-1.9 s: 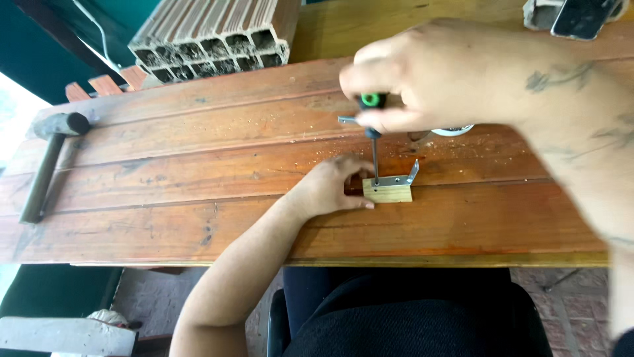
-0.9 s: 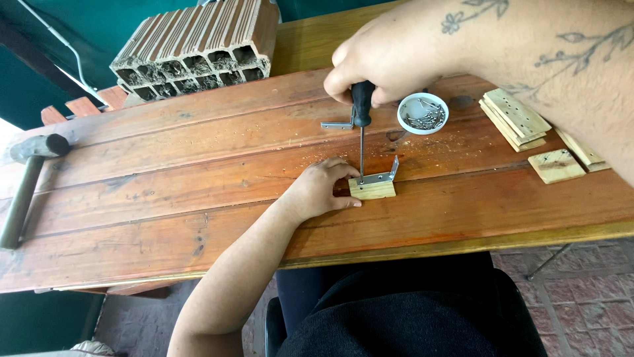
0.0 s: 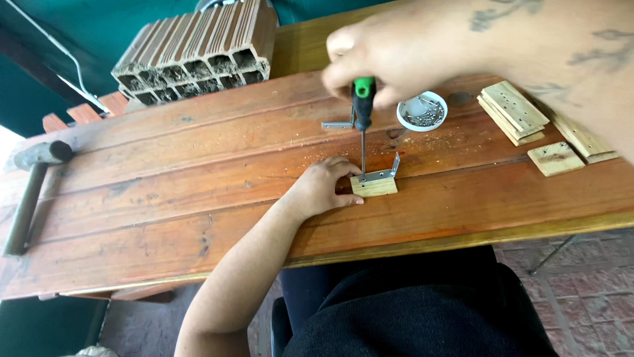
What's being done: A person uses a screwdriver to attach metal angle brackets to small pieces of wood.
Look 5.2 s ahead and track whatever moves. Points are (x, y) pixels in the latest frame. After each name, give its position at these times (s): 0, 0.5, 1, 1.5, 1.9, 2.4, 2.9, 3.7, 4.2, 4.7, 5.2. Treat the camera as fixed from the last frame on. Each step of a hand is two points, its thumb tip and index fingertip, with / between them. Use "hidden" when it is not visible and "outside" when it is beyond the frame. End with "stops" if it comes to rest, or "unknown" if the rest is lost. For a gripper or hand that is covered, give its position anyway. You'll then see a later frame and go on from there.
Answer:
green and black screwdriver: (363, 124) (385, 126) (374, 118) (363, 123) (371, 119) (350, 118) (357, 130) (359, 141) (358, 135) (354, 127) (372, 115)
left hand: (362, 203)/(361, 176) (363, 203)/(361, 176) (363, 203)/(361, 176) (363, 203)/(362, 175) (363, 205)/(362, 174) (361, 200)/(360, 174) (361, 171)/(360, 153) (367, 158)/(361, 158) (367, 165)/(368, 163) (369, 167)/(369, 162) (362, 201)/(363, 176)
right hand: (376, 104)/(356, 99) (378, 111)/(405, 97) (393, 109)/(374, 110) (366, 115)/(370, 114) (362, 124)/(391, 96) (347, 105)/(335, 87) (342, 110)/(341, 77) (345, 49)/(349, 76) (329, 79)/(346, 108) (343, 90)/(341, 110) (377, 50)/(375, 76)

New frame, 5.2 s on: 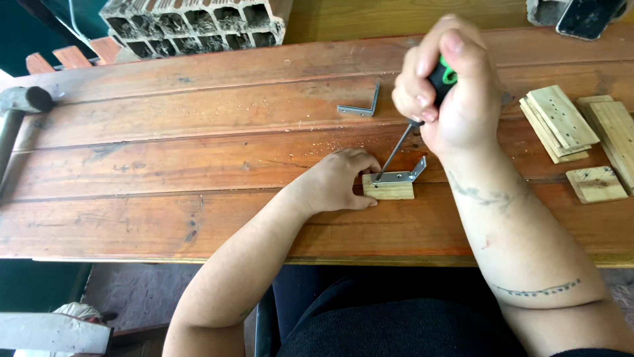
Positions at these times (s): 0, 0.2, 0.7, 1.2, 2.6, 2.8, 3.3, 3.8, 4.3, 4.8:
green and black screwdriver: (415, 122) (405, 140) (399, 114) (402, 121) (388, 126) (393, 128) (391, 115) (400, 99) (398, 121) (388, 111)
left hand: (372, 205)/(377, 177) (373, 204)/(377, 177) (372, 203)/(373, 177) (371, 203)/(373, 178) (379, 164)/(382, 148) (393, 173)/(383, 157) (389, 155)/(373, 154) (380, 161)/(364, 167) (380, 186)/(383, 168) (375, 198)/(364, 173)
right hand: (441, 38)/(427, 72) (418, 72)/(405, 102) (403, 37)/(399, 58) (430, 59)/(393, 77) (403, 111)/(411, 95) (406, 121)/(428, 92) (362, 55)/(364, 79) (369, 66)/(368, 118) (366, 95)/(387, 120) (354, 91)/(370, 127)

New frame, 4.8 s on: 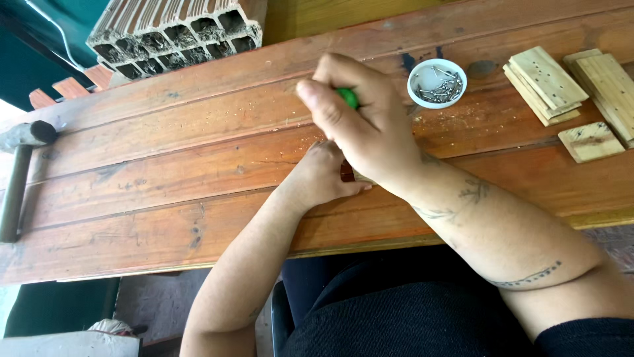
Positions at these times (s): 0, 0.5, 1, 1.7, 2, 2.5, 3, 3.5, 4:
green and black screwdriver: (347, 100) (370, 110) (402, 115) (379, 119) (373, 114) (419, 81) (411, 119) (367, 131) (367, 131)
small wooden block: (362, 178) (378, 174) stops
left hand: (367, 186)/(354, 162) (364, 195)/(364, 164) (368, 194)/(363, 164) (362, 194)/(361, 165) (364, 195)/(362, 166) (366, 177)/(365, 155) (339, 145)/(341, 142) (322, 142)/(324, 135) (336, 153)/(338, 145)
right hand: (305, 86)/(330, 117) (362, 51)/(374, 68) (436, 22)/(426, 50) (404, 106)/(408, 97) (392, 112)/(407, 95) (452, 68)/(437, 70) (430, 126)/(428, 113) (449, 74)/(447, 73) (410, 83)/(414, 79)

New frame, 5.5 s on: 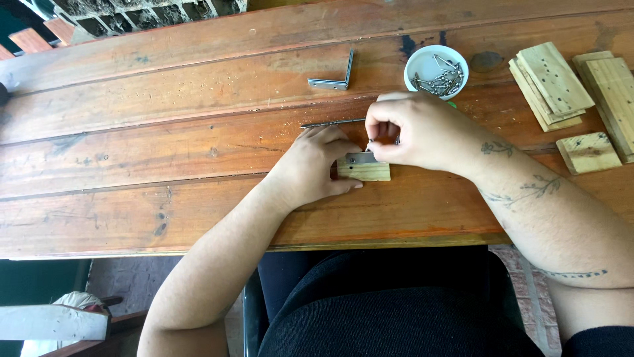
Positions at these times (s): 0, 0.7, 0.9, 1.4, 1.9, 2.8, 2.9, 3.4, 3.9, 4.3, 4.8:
green and black screwdriver: (359, 120) (359, 120) (359, 120) (359, 120) (359, 120) (400, 112) (404, 95) (429, 32) (397, 69) (392, 64) (390, 76)
metal angle bracket: (364, 157) (364, 156) (365, 156) (363, 157) (365, 156) (385, 153) stops
left hand: (356, 188)/(359, 152) (358, 190)/(359, 153) (359, 189)/(359, 151) (367, 179)/(363, 152) (362, 168)/(364, 150) (371, 160)/(373, 152) (369, 156)/(371, 153) (369, 156)/(373, 156) (370, 156)/(367, 155) stops
right hand: (374, 146)/(378, 140) (383, 152)/(383, 150) (385, 150)/(385, 148) (380, 155)/(380, 151) (381, 152)/(387, 149) (414, 119)/(414, 110) (422, 102)/(407, 81) outside (384, 25)/(410, 6) (351, 51)/outside (374, 33)/outside

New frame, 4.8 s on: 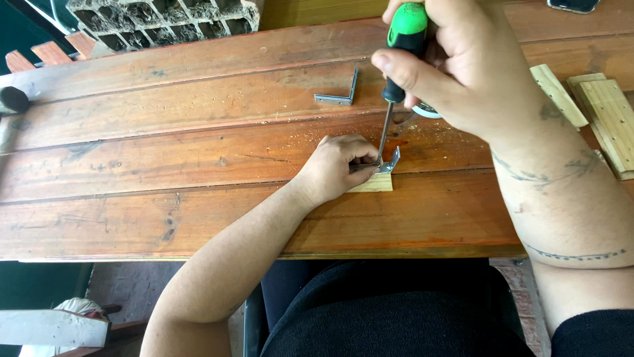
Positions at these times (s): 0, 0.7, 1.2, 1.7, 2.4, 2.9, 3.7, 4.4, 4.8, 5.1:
green and black screwdriver: (393, 93) (395, 87) (400, 85) (401, 87) (403, 86) (374, 95) (410, 91) (402, 84) (400, 85) (404, 89)
left hand: (374, 168)/(372, 166) (372, 169)/(371, 167) (376, 171)/(378, 160) (373, 169)/(373, 165) (375, 169)/(376, 166) (371, 168)/(373, 168) (381, 166)/(378, 161) (383, 162)/(373, 167) (390, 174)/(384, 163) (388, 167)/(382, 165)
right hand: (379, 55)/(391, 25) (395, 39)/(386, 20) (380, 31)/(430, 30) (398, 32)/(403, 38) (392, 3)/(402, 37) (357, 34)/(350, 22) (435, 8)/(414, 21) outside/(400, 26) outside/(401, 2) (399, 3)/(400, 23)

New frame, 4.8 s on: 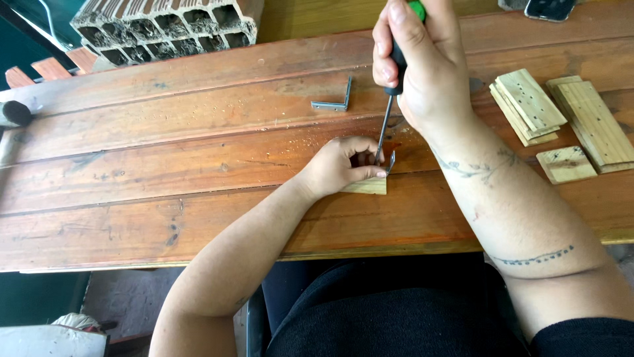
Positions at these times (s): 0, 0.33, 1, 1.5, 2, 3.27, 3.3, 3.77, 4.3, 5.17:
green and black screwdriver: (393, 89) (397, 92) (404, 85) (406, 82) (409, 77) (397, 86) (398, 84) (414, 85) (409, 94) (397, 97)
left hand: (386, 175)/(380, 164) (384, 169)/(378, 167) stops
right hand: (394, 7)/(391, 15) (390, 15)/(391, 34) outside/(410, 15) (407, 1)/(403, 6) outside/(425, 18) (388, 18)/(408, 38) (382, 23)/(399, 38) (426, 83)/(433, 63) (445, 79)/(406, 62) (481, 98)/(450, 53)

